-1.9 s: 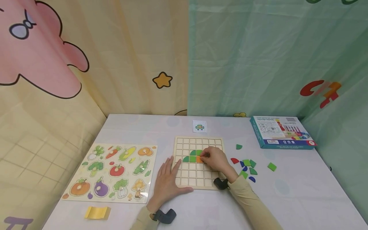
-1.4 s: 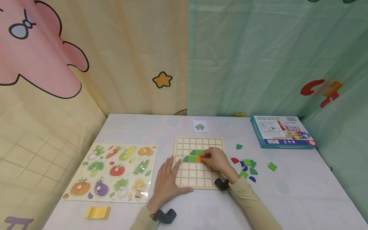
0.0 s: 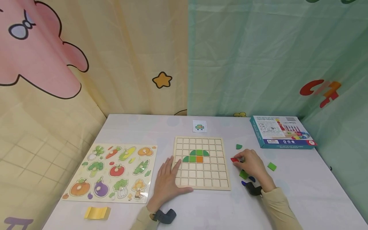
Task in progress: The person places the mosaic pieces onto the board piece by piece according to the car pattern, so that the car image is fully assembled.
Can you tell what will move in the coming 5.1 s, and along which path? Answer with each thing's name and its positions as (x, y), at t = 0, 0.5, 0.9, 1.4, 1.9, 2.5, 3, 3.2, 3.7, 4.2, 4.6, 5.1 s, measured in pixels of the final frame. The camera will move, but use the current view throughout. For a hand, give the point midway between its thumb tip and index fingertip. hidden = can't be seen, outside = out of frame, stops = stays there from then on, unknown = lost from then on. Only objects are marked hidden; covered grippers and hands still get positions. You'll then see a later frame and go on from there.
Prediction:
red quarter-circle tile: (234, 160) (234, 161) (230, 157) (212, 159) (206, 159) stops
right hand: (234, 162) (234, 163) (228, 160) (211, 161) (206, 161) (206, 161) (208, 163) (213, 165) (242, 167) (253, 174) stops

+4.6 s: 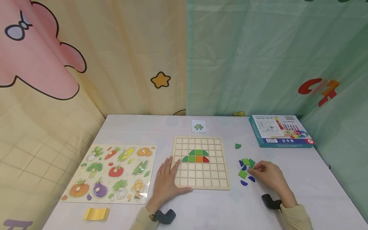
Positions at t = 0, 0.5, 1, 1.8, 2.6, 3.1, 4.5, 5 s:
dark green quarter-circle tile: (251, 169) (251, 170) (250, 166) (219, 160) (212, 159) stops
right hand: (252, 172) (253, 173) (250, 170) (218, 161) (212, 159) (213, 161) (252, 163) (253, 166)

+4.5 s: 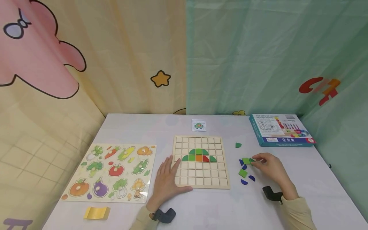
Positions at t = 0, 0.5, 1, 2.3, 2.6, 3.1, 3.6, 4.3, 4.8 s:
dark green quarter-circle tile: (252, 161) (252, 161) (252, 163) (243, 162) (222, 162) (193, 165) (188, 163) (183, 164) (183, 164)
right hand: (252, 163) (253, 165) (254, 166) (243, 165) (223, 165) (194, 167) (188, 165) (183, 164) (183, 164)

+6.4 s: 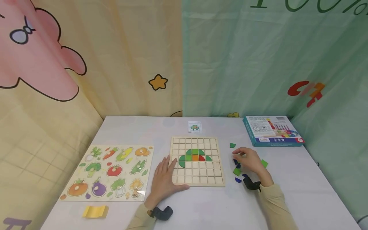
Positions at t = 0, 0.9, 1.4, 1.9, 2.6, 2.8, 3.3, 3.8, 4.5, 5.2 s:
light green square tile: hidden (241, 162) (242, 163) (240, 159) (198, 165) (192, 166) (188, 164) stops
right hand: (232, 156) (241, 163) (242, 165) (239, 160) (198, 167) (192, 167) (188, 165) (188, 164) (190, 167) (230, 170)

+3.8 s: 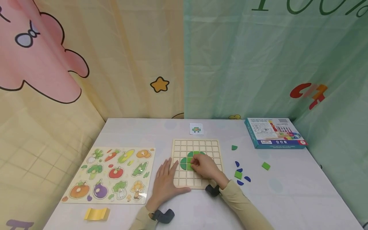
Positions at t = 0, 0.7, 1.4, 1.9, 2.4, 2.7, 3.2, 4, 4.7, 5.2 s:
light green square tile: (238, 175) (238, 175) (238, 174) (238, 174) (238, 173) (238, 174) (228, 171) (199, 167) stops
right hand: (190, 166) (191, 169) (231, 173) (238, 177) (237, 176) (235, 177) (225, 173) (199, 167) stops

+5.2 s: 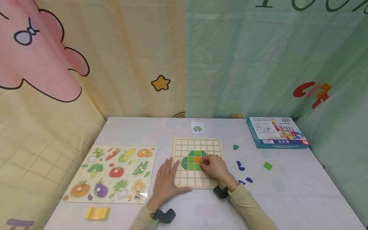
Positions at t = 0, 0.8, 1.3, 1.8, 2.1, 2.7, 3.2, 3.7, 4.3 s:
light green square tile: (268, 166) (268, 166) (268, 166) (266, 166) (265, 168) (264, 169) (245, 164) (217, 165) (205, 166)
right hand: (199, 166) (226, 166) (262, 166) (267, 169) (266, 170) (265, 171) (244, 165) (216, 166) (204, 167)

